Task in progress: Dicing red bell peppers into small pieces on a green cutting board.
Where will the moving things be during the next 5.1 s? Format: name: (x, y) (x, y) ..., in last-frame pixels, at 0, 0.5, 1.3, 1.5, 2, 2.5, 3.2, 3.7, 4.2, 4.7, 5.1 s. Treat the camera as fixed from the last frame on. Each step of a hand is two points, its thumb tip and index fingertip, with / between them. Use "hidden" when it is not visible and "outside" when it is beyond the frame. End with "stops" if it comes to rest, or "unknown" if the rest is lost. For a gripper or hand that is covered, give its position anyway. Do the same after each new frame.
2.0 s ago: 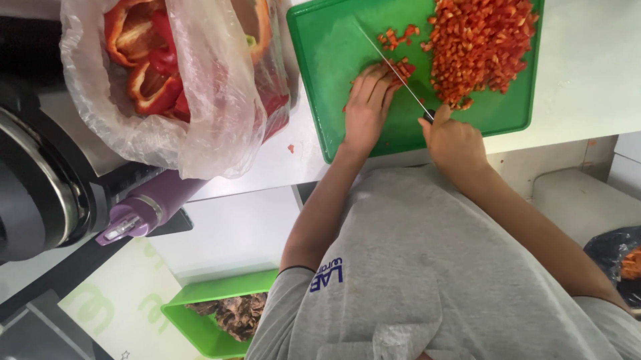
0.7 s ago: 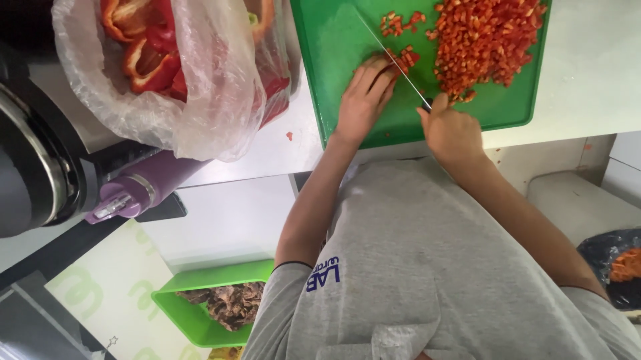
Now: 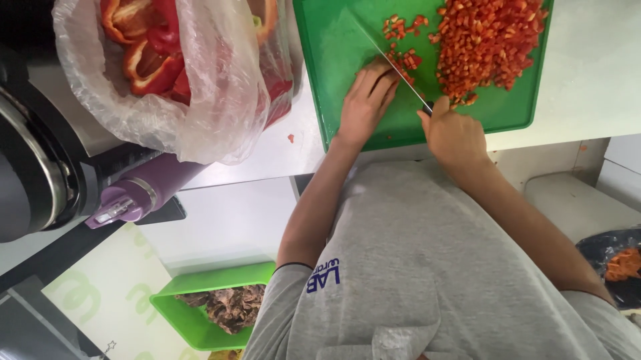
chef's knife with black handle: (403, 77) (402, 78) (402, 68) (407, 76) (403, 84) (401, 74) (393, 71) (395, 85) (388, 73) (386, 85) (383, 72)
bunch of red pepper strips: (390, 71) (388, 70) (389, 83) (390, 83) (384, 79) (384, 82) (385, 88) (387, 93) (383, 93) stops
left hand: (395, 86)/(397, 71) (395, 81)/(393, 73) (394, 87)/(389, 73) (393, 91)/(389, 75) (390, 89)/(390, 77) (390, 91)/(387, 79) (389, 91)/(385, 81) (386, 100)/(386, 84) (385, 97)/(381, 84) stops
right hand: (418, 114)/(442, 114) (419, 117)/(443, 116) (420, 111)/(443, 109) (424, 119)/(449, 118) (421, 123)/(446, 120) (413, 106)/(437, 103) (409, 106)/(433, 104) (413, 122)/(437, 119) (407, 111)/(431, 108) (406, 120)/(430, 117) (404, 109)/(426, 107)

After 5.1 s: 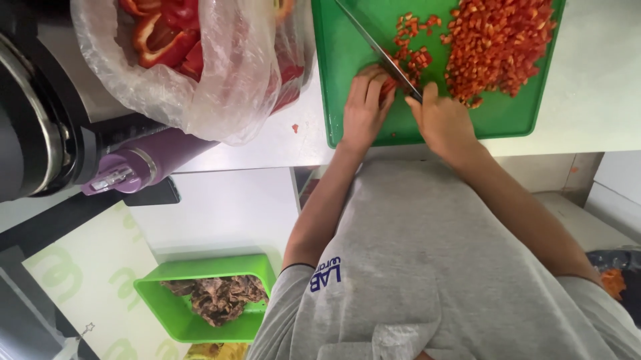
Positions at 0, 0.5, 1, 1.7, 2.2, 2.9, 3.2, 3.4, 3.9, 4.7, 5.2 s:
chef's knife with black handle: (391, 63) (394, 87) (382, 75) (379, 76) (403, 72) (392, 88) (381, 75) (389, 89) (373, 79) (389, 89) (381, 86)
bunch of red pepper strips: (388, 83) (385, 83) (381, 81) (380, 84) (378, 81) (381, 85) (382, 84) (381, 86) (383, 90) (374, 89) (377, 93)
left hand: (394, 88)/(388, 73) (388, 91)/(386, 80) (388, 92)/(387, 82) (387, 90)/(384, 83) (385, 89)/(378, 81) (387, 92)/(380, 91) (388, 91)/(381, 86) (390, 91)/(380, 87) (389, 95)/(384, 92) (381, 93)/(376, 87) (382, 99)/(381, 94)
right hand: (409, 102)/(430, 101) (411, 122)/(434, 122) (400, 107)/(421, 104) (398, 108)/(420, 104) (415, 109)/(437, 107) (409, 122)/(432, 121) (398, 110)/(418, 105) (412, 125)/(434, 118) (396, 112)/(417, 108) (412, 127)/(435, 120) (403, 120)/(423, 114)

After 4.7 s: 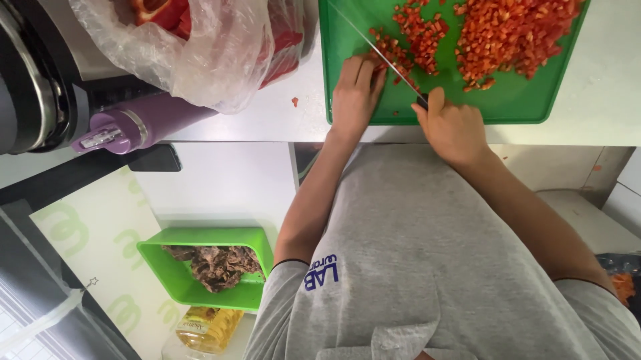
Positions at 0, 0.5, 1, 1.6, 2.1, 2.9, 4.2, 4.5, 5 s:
chef's knife with black handle: (393, 67) (384, 64) (397, 75) (398, 61) (397, 78) (400, 51) (398, 49) (399, 57) (422, 68)
bunch of red pepper strips: (376, 65) (379, 70) (380, 70) (375, 75) (375, 72) (374, 73) (374, 50) stops
small heap of diced red pepper: (417, 38) (417, 38) (417, 38) (418, 39) (417, 35) (415, 35) (402, 41) stops
right hand: (414, 110)/(438, 104) (405, 102)/(426, 97) (420, 110)/(443, 103) (415, 97)/(439, 90) (418, 112)/(441, 103) (416, 89)/(440, 85) (418, 91)/(442, 85) (424, 89)/(448, 83) (447, 107)/(472, 100)

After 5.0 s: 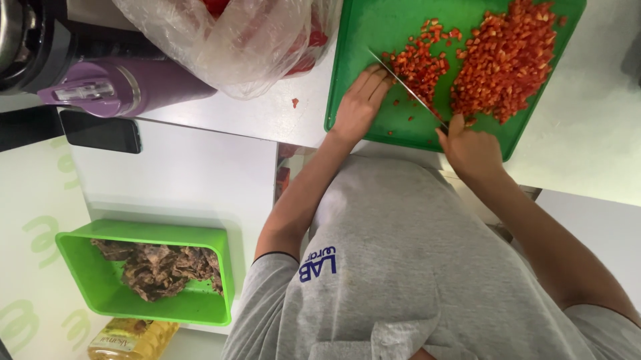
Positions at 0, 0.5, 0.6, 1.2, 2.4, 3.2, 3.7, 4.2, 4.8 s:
chef's knife with black handle: (419, 99) (404, 94) (395, 77) (399, 97) (401, 86) (399, 97) (393, 94) (395, 81) (391, 94)
bunch of red pepper strips: (386, 71) (383, 75) (384, 75) (380, 78) (385, 75) (381, 80) (378, 81) stops
left hand: (382, 93)/(390, 77) (384, 90)/(389, 76) (383, 90)/(389, 76) (379, 95)/(385, 83) (380, 96)/(389, 80) (381, 96)/(387, 81) (375, 96)/(382, 84) (381, 91)/(377, 74) (375, 90)/(379, 81)
right hand: (435, 136)/(457, 133) (412, 136)/(433, 134) (401, 118)/(420, 119) (409, 130)/(429, 131) (414, 121)/(435, 118) (410, 130)/(430, 129) (407, 128)/(427, 130) (404, 116)/(424, 115) (402, 126)/(422, 125)

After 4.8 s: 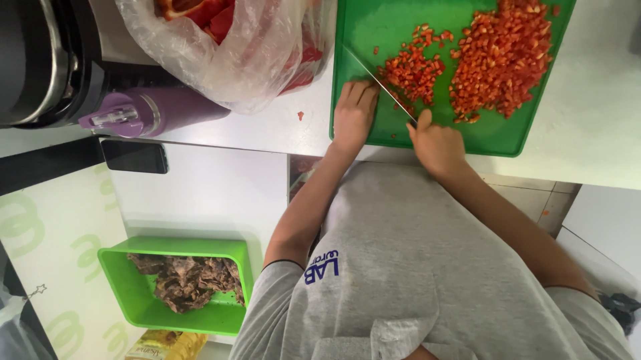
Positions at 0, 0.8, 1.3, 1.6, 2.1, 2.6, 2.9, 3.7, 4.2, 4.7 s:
chef's knife with black handle: (392, 97) (399, 94) (392, 80) (396, 98) (395, 100) (396, 97) (391, 75) (389, 94) (388, 92) (384, 91)
right hand: (406, 127)/(425, 124) (415, 130)/(437, 128) (403, 114)/(422, 112) (409, 129)/(428, 128) (409, 128)/(428, 127) (406, 126)/(425, 125) (400, 114)/(420, 113) (400, 124)/(419, 123) stops

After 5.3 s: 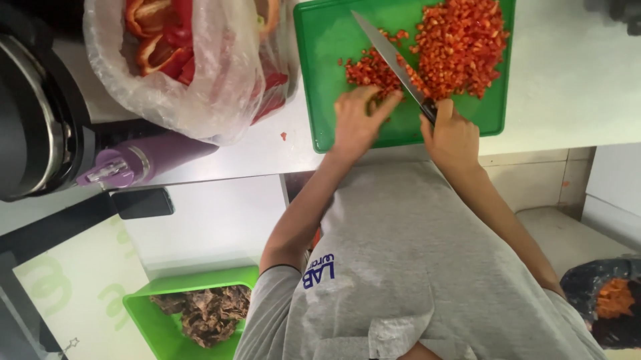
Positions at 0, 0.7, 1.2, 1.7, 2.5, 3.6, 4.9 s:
chef's knife with black handle: (400, 72) (410, 81) (412, 86) (436, 103) (453, 103) (397, 124) (399, 112)
small heap of diced red pepper: (376, 69) (376, 69) (376, 69) (378, 73) (390, 68) (383, 69) (440, 67)
left hand: (376, 108)/(395, 92) (392, 104)/(432, 88) (400, 101)/(438, 79) (364, 79)/(398, 53) (381, 85)/(423, 55) (303, 105)/(314, 84) (315, 102)/(331, 91)
right hand: (420, 118)/(439, 113) (430, 127)/(450, 120) (434, 127)/(456, 120) (458, 140)/(480, 137) (475, 129)/(462, 144) (417, 151)/(430, 142) (413, 149)/(425, 144)

